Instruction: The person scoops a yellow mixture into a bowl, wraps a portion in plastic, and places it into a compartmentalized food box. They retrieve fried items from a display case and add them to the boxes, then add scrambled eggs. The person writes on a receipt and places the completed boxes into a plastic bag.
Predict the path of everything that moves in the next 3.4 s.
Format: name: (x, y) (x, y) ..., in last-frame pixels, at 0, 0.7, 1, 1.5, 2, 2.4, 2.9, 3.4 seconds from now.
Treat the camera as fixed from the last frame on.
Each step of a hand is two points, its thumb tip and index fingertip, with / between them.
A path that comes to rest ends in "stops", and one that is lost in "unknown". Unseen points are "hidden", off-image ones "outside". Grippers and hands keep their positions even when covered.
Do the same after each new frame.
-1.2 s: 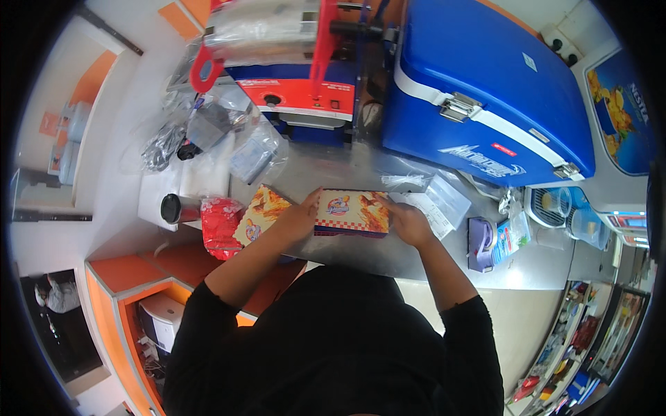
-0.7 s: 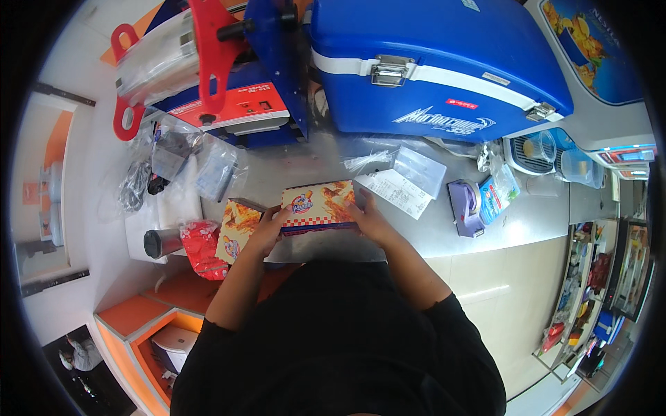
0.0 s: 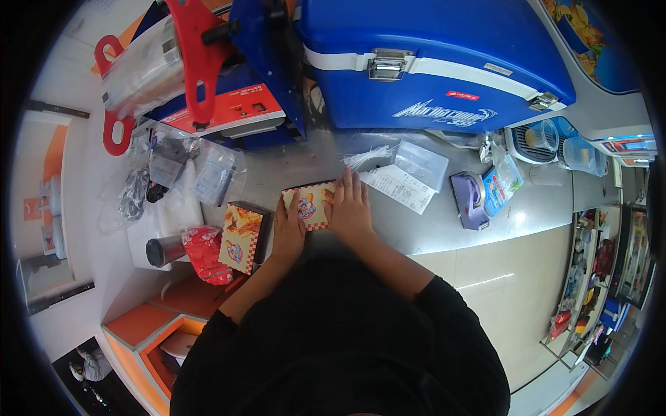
large printed cardboard food box: (315, 205) (318, 204) (316, 203) (345, 196) (377, 191) (397, 184) (402, 174) (400, 177)
small piece of clear tape: hidden hidden hidden hidden (468, 221) (470, 227) (438, 221) (416, 203)
left hand: (300, 216)/(294, 192) (306, 207)/(296, 204) (298, 212)/(296, 207) (321, 213)/(328, 212) (350, 208)/(364, 207) (370, 202)/(382, 202) (377, 194)/(388, 192) (368, 196)/(386, 195)
right hand: (330, 201)/(335, 175) (331, 202)/(327, 178) (379, 209)/(384, 189) (475, 215)/(472, 216) (469, 224)/(470, 224) (467, 234)/(467, 232) (438, 224)/(436, 221) (417, 206)/(422, 207)

